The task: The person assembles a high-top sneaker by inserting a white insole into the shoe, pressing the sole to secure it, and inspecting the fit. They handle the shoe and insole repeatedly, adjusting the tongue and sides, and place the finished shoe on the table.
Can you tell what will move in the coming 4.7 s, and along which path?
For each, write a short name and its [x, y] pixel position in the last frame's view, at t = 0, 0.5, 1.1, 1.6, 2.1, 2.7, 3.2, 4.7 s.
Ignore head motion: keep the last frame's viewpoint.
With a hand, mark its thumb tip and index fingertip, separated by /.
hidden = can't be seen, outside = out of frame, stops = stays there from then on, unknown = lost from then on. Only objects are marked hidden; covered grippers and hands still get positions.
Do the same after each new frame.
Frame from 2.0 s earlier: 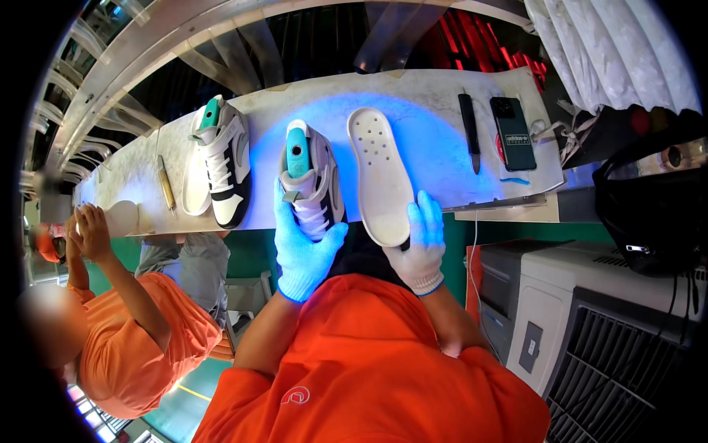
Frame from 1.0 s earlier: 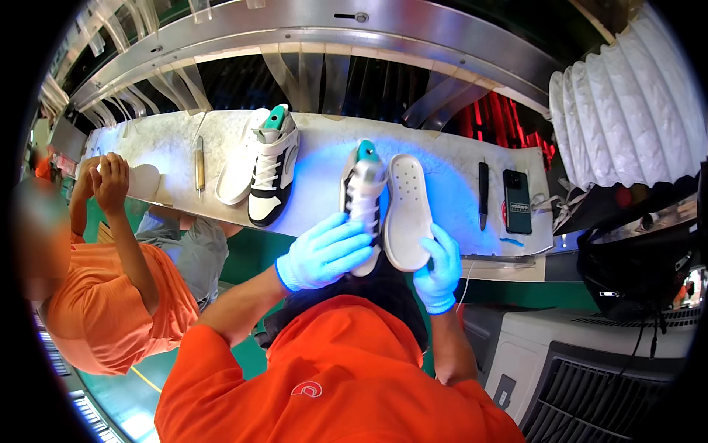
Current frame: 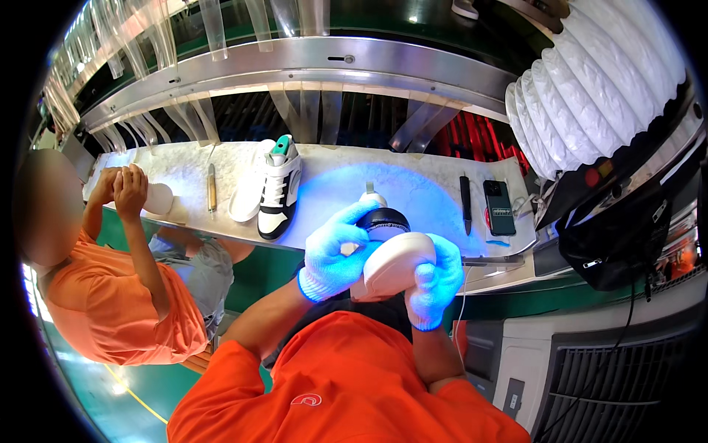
black and white high-top sneaker upper: [378, 219] [377, 226] [380, 234] [379, 234] [377, 233] [376, 227] [369, 219] [369, 222]
white shoe sole: [393, 266] [389, 268] [383, 277] [381, 276] [379, 275] [373, 270] [331, 307] [381, 260]
left hand: [383, 246]/[368, 239] [361, 276]/[368, 260] [369, 291]/[361, 266] [363, 288]/[354, 265] [362, 286]/[352, 263] [334, 276]/[358, 227] [368, 249]/[377, 201] [359, 273]/[361, 253]
right hand: [422, 269]/[424, 237] [407, 277]/[410, 250] [387, 294]/[412, 262] [381, 292]/[408, 263] [378, 290]/[405, 264] [367, 283]/[398, 260] [306, 353]/[297, 333] [394, 268]/[407, 240]

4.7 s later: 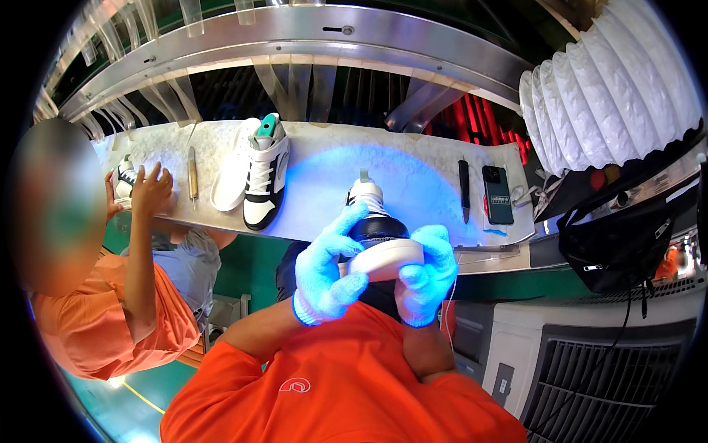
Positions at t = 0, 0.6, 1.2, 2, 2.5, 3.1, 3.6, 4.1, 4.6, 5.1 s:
white shoe sole: [384, 260] [379, 276] [378, 275] [353, 273] [353, 266] [335, 262] [335, 263] [339, 263] [344, 256] [340, 250]
left hand: [362, 277]/[361, 251] [371, 293]/[349, 263] [369, 291]/[346, 261] [336, 292]/[345, 227] [334, 293]/[343, 222] [310, 267]/[328, 209] [321, 270]/[320, 215] [317, 246]/[325, 218] [329, 240]/[333, 213] [323, 235]/[327, 212]
right hand: [399, 270]/[410, 237] [375, 297]/[405, 260] [375, 293]/[403, 264] [342, 285]/[373, 264] [340, 278]/[381, 242] [317, 268]/[360, 214] [323, 266]/[367, 217] [317, 263]/[356, 221] [317, 255]/[359, 215] [314, 257]/[351, 214]

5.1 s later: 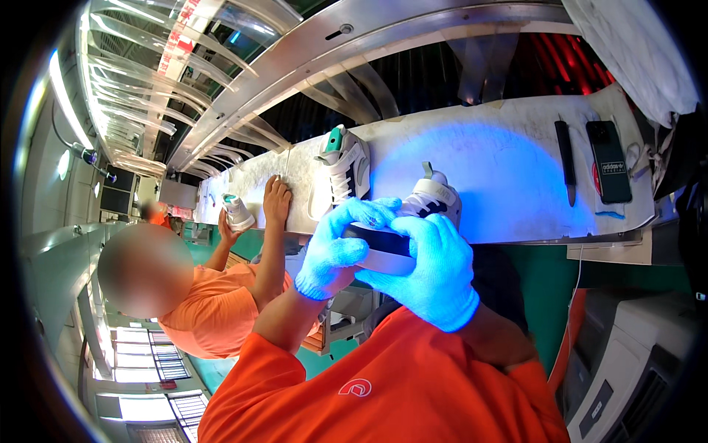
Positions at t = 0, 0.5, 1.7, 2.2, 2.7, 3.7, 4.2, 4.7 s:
black and white high-top sneaker upper: [420, 208] [414, 215] [418, 209] [417, 205] [424, 222] [415, 212] [411, 209] [380, 212]
white shoe sole: [387, 261] [390, 263] [392, 256] [385, 251] [402, 256] [389, 251] [388, 250] [380, 247]
left hand: [358, 250]/[376, 222] [359, 250]/[376, 224] [358, 246]/[373, 223] [369, 247]/[363, 217] [398, 279]/[391, 225] [368, 272]/[371, 222] [363, 275]/[367, 225] [368, 246]/[379, 194]
right hand: [368, 267]/[392, 224] [373, 271]/[407, 232] [375, 262]/[411, 219] [364, 259]/[395, 217] [394, 273]/[438, 251] [398, 262]/[422, 229] [400, 259]/[423, 215] [378, 254]/[387, 176]

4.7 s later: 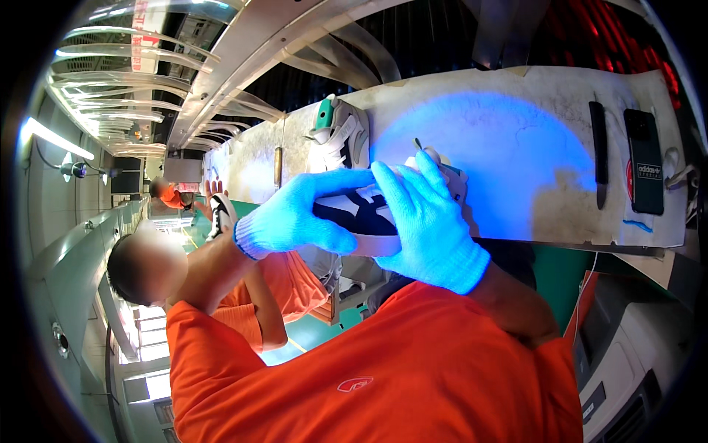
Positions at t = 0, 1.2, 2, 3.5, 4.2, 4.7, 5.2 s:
black and white high-top sneaker upper: [374, 204] [425, 276] [406, 251] [438, 206] [439, 199] stops
white shoe sole: [374, 245] [422, 324] [387, 303] [457, 248] stops
black-handled knife: [600, 153] [600, 153] [600, 153] [581, 140] [503, 176] [512, 176] [562, 158]
left hand: [358, 252]/[375, 180] [444, 324]/[434, 252] [418, 312]/[396, 279] [462, 258]/[454, 229] [465, 258]/[459, 224] [460, 257]/[454, 224] [461, 256]/[454, 224]
right hand: [376, 245]/[382, 162] [391, 351]/[424, 270] [353, 340]/[381, 265] [568, 132]/[577, 130] [483, 118]/[483, 132] [506, 114]/[508, 126] [536, 161]/[531, 129]

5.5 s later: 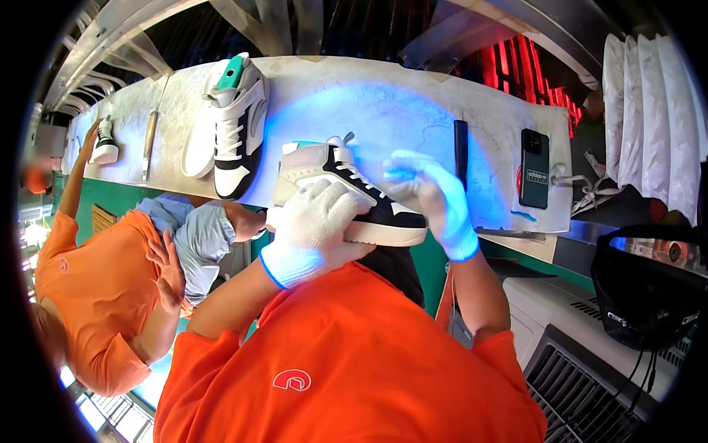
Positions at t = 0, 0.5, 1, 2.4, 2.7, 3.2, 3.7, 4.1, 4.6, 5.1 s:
black and white high-top sneaker upper: [338, 184] [335, 181] [330, 177] [333, 159] [324, 166] [341, 153] [359, 134] [375, 133] [382, 142] [401, 193]
white shoe sole: [363, 234] [366, 235] [361, 230] [382, 170] [392, 163] [404, 152] [408, 134] [423, 133] [435, 144] [461, 196]
left hand: [365, 240]/[366, 211] [368, 242]/[374, 207] [361, 241]/[366, 199] [329, 216]/[331, 134] [315, 225]/[351, 126] [342, 193]/[364, 115] [366, 155]/[372, 95] [389, 151]/[381, 100] [409, 156]/[394, 109] [412, 231]/[408, 156]
right hand: [410, 191]/[393, 163] [381, 234]/[382, 180] [405, 195]/[413, 171] [408, 210]/[405, 85] [428, 184]/[402, 85] [435, 156]/[401, 76] [435, 121]/[412, 70] [453, 123]/[426, 77] [474, 106]/[455, 74] [502, 183]/[458, 111]

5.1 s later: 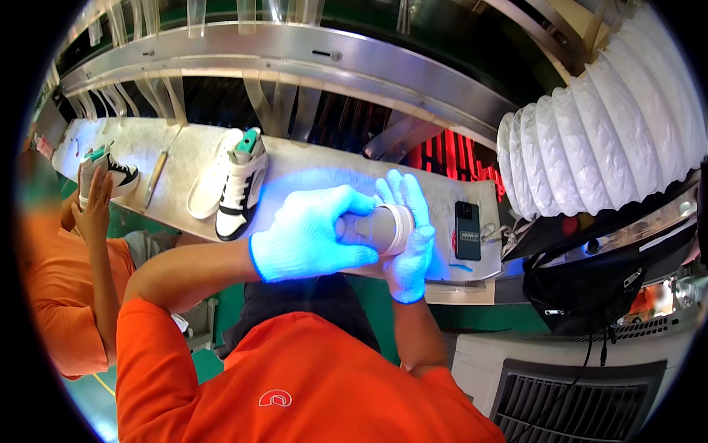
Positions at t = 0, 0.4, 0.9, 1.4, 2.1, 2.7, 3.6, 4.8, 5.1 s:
black and white high-top sneaker upper: [363, 228] [356, 247] [374, 243] [356, 254] [298, 220] [308, 207] [312, 231] [302, 237] [298, 234]
white shoe sole: [400, 229] [388, 243] [402, 237] [383, 244] [296, 255] [303, 239] [315, 259] [301, 263] [294, 263]
black-handled knife: [410, 235] [410, 235] [410, 235] [410, 235] [402, 206] [355, 187] [405, 215] stops
left hand: [370, 252]/[368, 203] [358, 275]/[354, 231] [376, 267]/[374, 226] [371, 289]/[371, 255] [283, 268]/[280, 180] [291, 249]/[319, 168] [297, 264]/[266, 211] [295, 259]/[271, 221] [298, 276]/[269, 220]
right hand: [425, 218]/[399, 181] [412, 238]/[385, 207] [414, 226]/[404, 201] [403, 242]/[389, 227] [386, 217]/[412, 202] [404, 152]/[389, 169] [351, 269]/[357, 211] [319, 267]/[335, 225] [315, 263]/[333, 224]

